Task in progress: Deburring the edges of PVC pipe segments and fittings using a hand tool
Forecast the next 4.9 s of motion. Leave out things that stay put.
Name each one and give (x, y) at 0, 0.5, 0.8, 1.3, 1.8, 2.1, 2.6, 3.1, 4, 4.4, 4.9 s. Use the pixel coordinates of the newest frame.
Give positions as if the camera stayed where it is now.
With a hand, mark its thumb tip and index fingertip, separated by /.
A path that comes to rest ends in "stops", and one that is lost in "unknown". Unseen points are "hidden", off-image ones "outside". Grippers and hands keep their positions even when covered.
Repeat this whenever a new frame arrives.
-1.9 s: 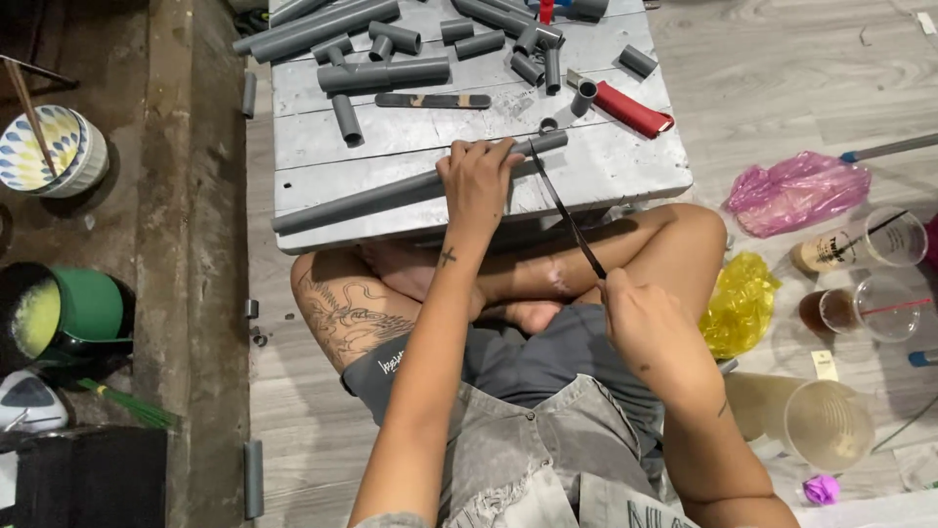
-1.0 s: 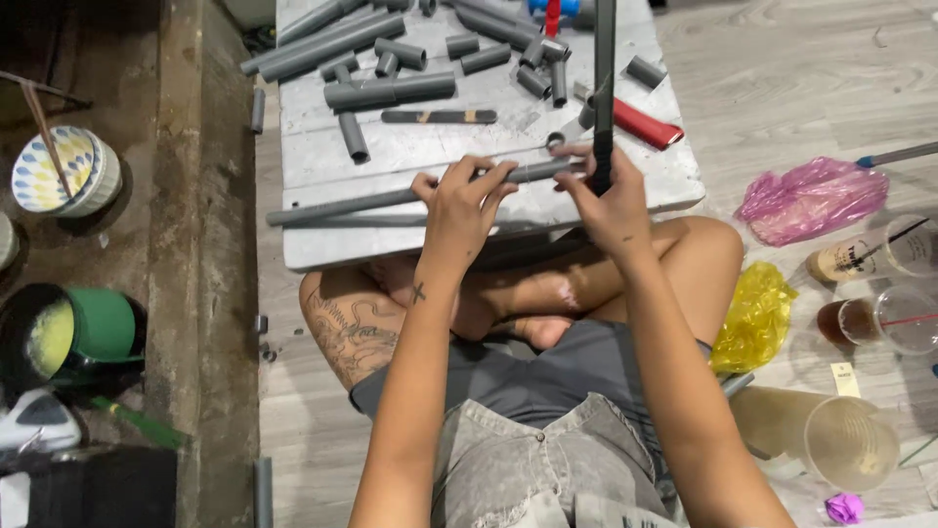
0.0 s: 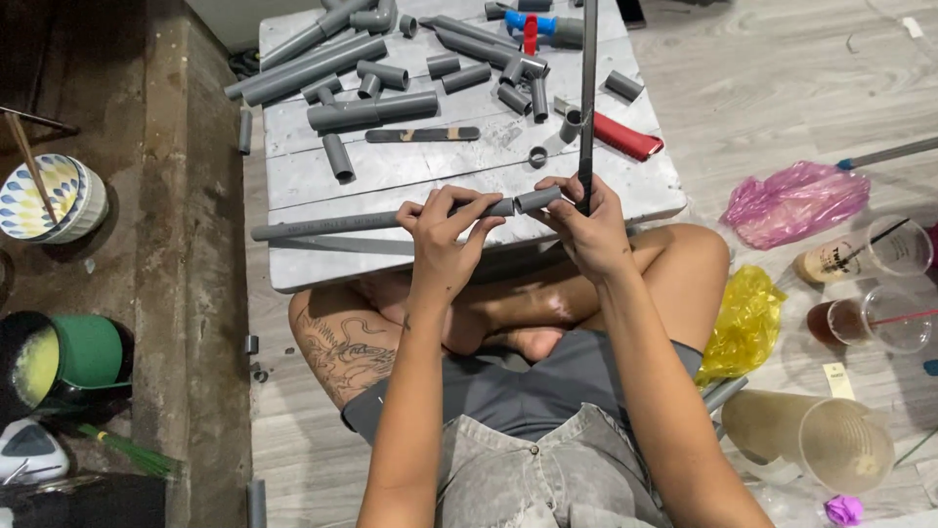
long gray PVC pipe: (396, 220) (394, 222) (406, 228) (404, 229) (410, 230) (413, 232) (409, 234) stops
thin hand saw with black handle: (588, 100) (582, 138) (523, 188) (517, 210) (519, 203) (524, 194) (518, 197) (529, 238) (518, 209) (518, 237) (574, 321)
left hand: (505, 213)/(501, 195) (497, 207)/(494, 191) (503, 203)/(494, 198) (502, 199)/(499, 192) (508, 208)/(505, 195) (514, 212)/(509, 199) (507, 205)/(500, 194) (505, 202)/(498, 193) (496, 201)/(500, 190) (494, 196)/(496, 184) (497, 190)/(488, 182)
right hand: (548, 198)/(573, 198) (569, 212)/(576, 229) (537, 267)/(544, 271) (535, 288)/(540, 292) (530, 314)/(544, 285) (540, 287)/(547, 279) (543, 277)/(546, 275) (555, 314)/(558, 322) (547, 278)/(551, 291) (531, 334)/(545, 318) (620, 393)/(618, 396)

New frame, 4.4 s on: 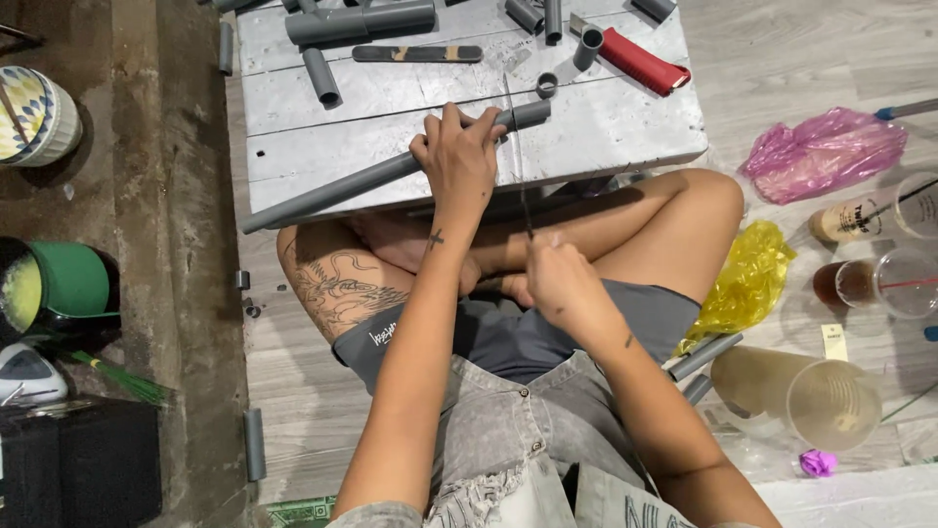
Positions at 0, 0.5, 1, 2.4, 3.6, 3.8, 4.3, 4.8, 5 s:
long gray PVC pipe: (397, 167) (394, 168) (380, 161) (332, 129) (350, 95) (356, 80) (363, 72) (408, 81) (395, 68)
short gray PVC pipe segment: hidden hidden hidden (524, 136) (523, 100) (539, 111) (574, 83) (571, 94) (569, 103)
thin hand saw with black handle: (520, 176) (574, 268) (550, 92) (528, 50) stops
left hand: (496, 127)/(498, 112) (499, 119)/(490, 109) (491, 136)/(486, 123) (493, 153)/(489, 121) (494, 125)/(484, 110) (498, 123)/(491, 98) (494, 98)/(496, 113) (516, 116)/(527, 93) (487, 91)/(498, 82)
right hand: (527, 280)/(543, 264) (615, 344)/(613, 347) (585, 152)/(597, 124) (516, 142)/(514, 119) (536, 110)/(531, 82) (542, 118)/(523, 86) (577, 82)/(564, 83) (563, 103)/(581, 87) (556, 110)/(574, 95)

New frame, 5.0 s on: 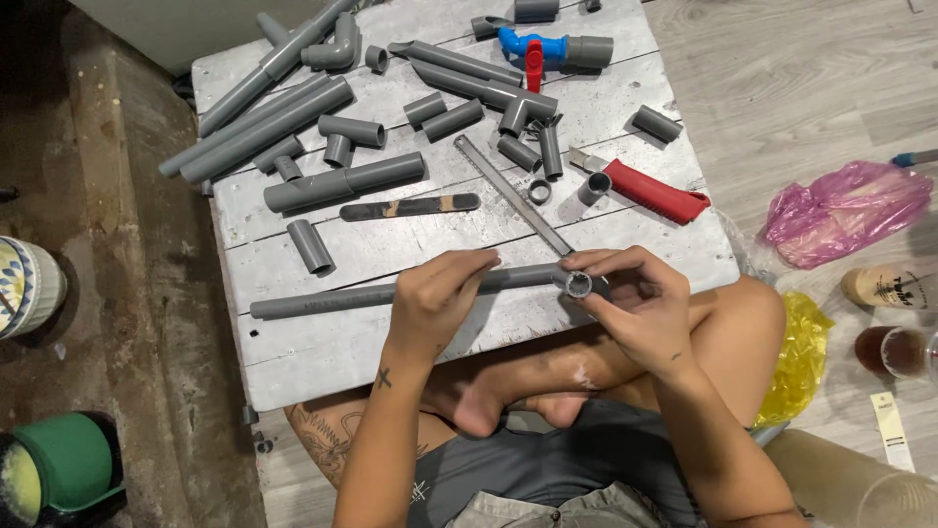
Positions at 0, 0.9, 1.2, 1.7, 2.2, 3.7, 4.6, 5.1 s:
short gray PVC pipe segment: (585, 286) (491, 300) (488, 305) (469, 327) (448, 352) (399, 335) (432, 327) (459, 331)
flat black and tan sanding stick: (410, 207) (410, 207) (410, 207) (410, 207) (410, 207) (460, 301) (514, 318) (535, 330)
left hand: (490, 266)/(501, 260) (375, 281)/(387, 266) (353, 311)/(391, 301) (474, 355)/(449, 332) (442, 349)/(422, 337) (405, 345)/(398, 328) (435, 334)/(459, 308) (482, 337)/(473, 318)
right hand: (571, 295)/(589, 277) (496, 305)/(520, 263) (500, 301)/(510, 261) (484, 326)/(486, 285) (453, 380)/(470, 332) (463, 304)/(441, 294) (511, 337)/(480, 315) (528, 342)/(502, 308)

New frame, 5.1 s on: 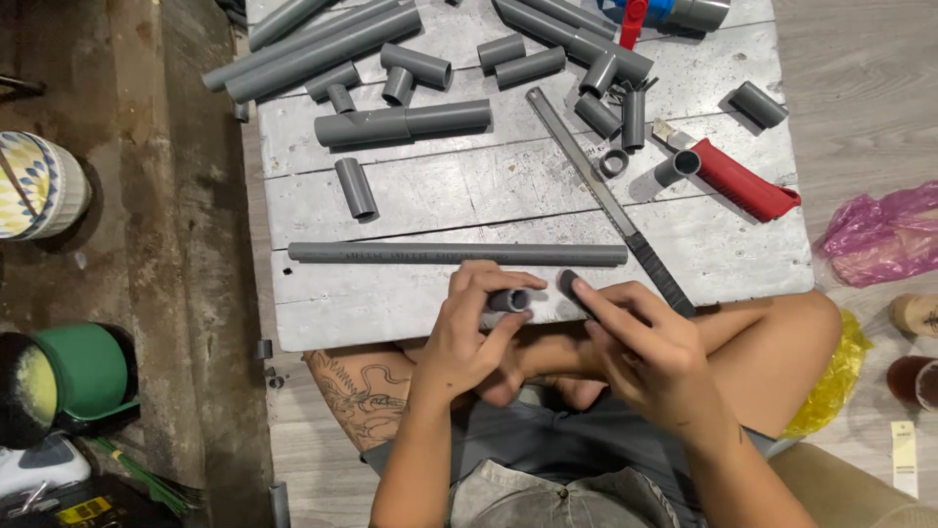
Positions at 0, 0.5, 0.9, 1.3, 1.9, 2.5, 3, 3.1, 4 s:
short gray PVC pipe segment: (509, 301) (528, 301) (527, 298) (522, 299) (526, 295) (526, 294) (532, 296) stops
flat black and tan sanding stick: (598, 312) (585, 326) (569, 324) (560, 318) (571, 321) (571, 313) (566, 304) stops
left hand: (531, 310)/(525, 289) (550, 304)/(533, 289) (529, 295)/(537, 278) stops
right hand: (585, 323)/(566, 284) (580, 340)/(564, 293) (557, 367)/(540, 303) (555, 354)/(536, 294) (565, 351)/(547, 297) (563, 333)/(541, 285) (558, 308)/(532, 270) (566, 308)/(538, 274) (580, 305)/(558, 267)

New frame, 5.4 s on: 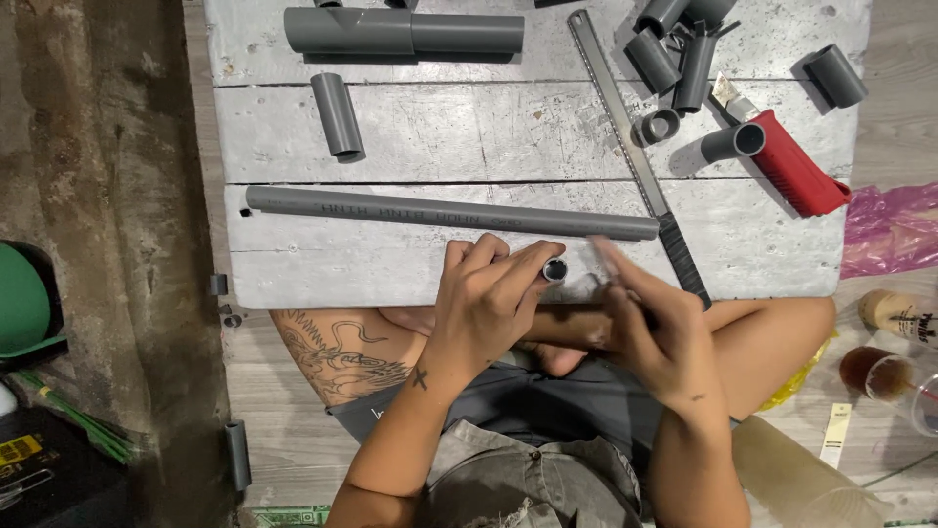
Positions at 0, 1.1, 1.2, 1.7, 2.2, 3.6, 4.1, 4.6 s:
flat black and tan sanding stick: (619, 290) (589, 296) (587, 279) (640, 304) (582, 320) (615, 328) (612, 292) (615, 297)
left hand: (543, 269)/(557, 248) (551, 271)/(553, 259) (548, 270)/(546, 263) (567, 279)/(560, 252) (572, 281)/(548, 265) (564, 269)/(543, 266) (561, 275)/(563, 255) (562, 277)/(565, 252)
right hand: (615, 292)/(599, 240) (578, 313)/(561, 268) (575, 296)/(555, 247) (620, 301)/(625, 254) (557, 309)/(553, 283) (567, 303)/(564, 287) (592, 300)/(577, 251) (597, 308)/(575, 273)

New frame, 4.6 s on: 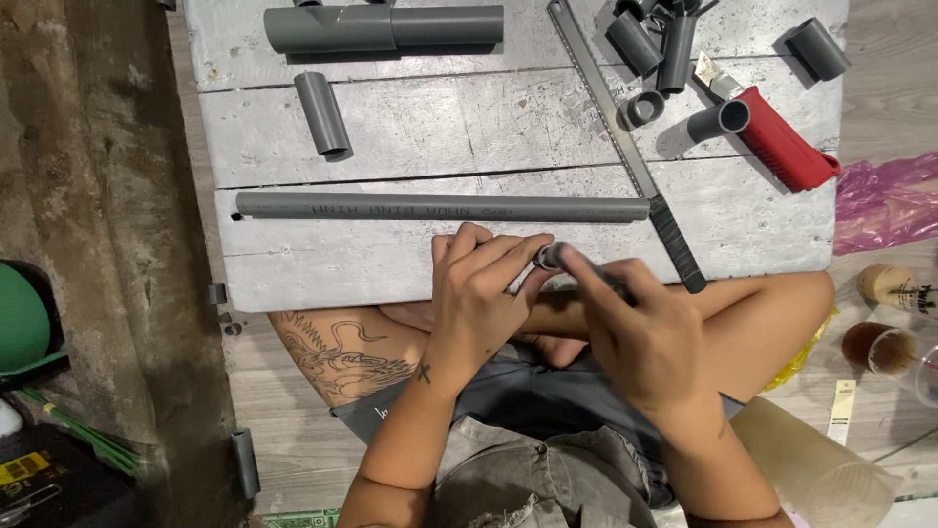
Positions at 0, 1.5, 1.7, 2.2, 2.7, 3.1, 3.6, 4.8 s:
short gray PVC pipe segment: (544, 260) (531, 259) (534, 260) (548, 255) (552, 256) (548, 261) (564, 279) (551, 296)
flat black and tan sanding stick: (605, 280) (590, 274) (589, 270) (642, 261) (684, 255) (659, 276) (613, 293) (622, 341)
left hand: (551, 263)/(553, 238) (550, 256)/(547, 250) (545, 256)/(538, 248) (560, 264)/(554, 227) (554, 286)/(553, 235) (553, 272)/(558, 236) (564, 297)/(581, 266) (563, 307)/(582, 286)
right hand: (589, 292)/(564, 258) (571, 288)/(551, 262) (574, 283)/(549, 247) (667, 241)/(661, 179) (724, 242)/(743, 179) (686, 262)/(699, 187) (609, 296)/(605, 241) (596, 329)/(565, 297)

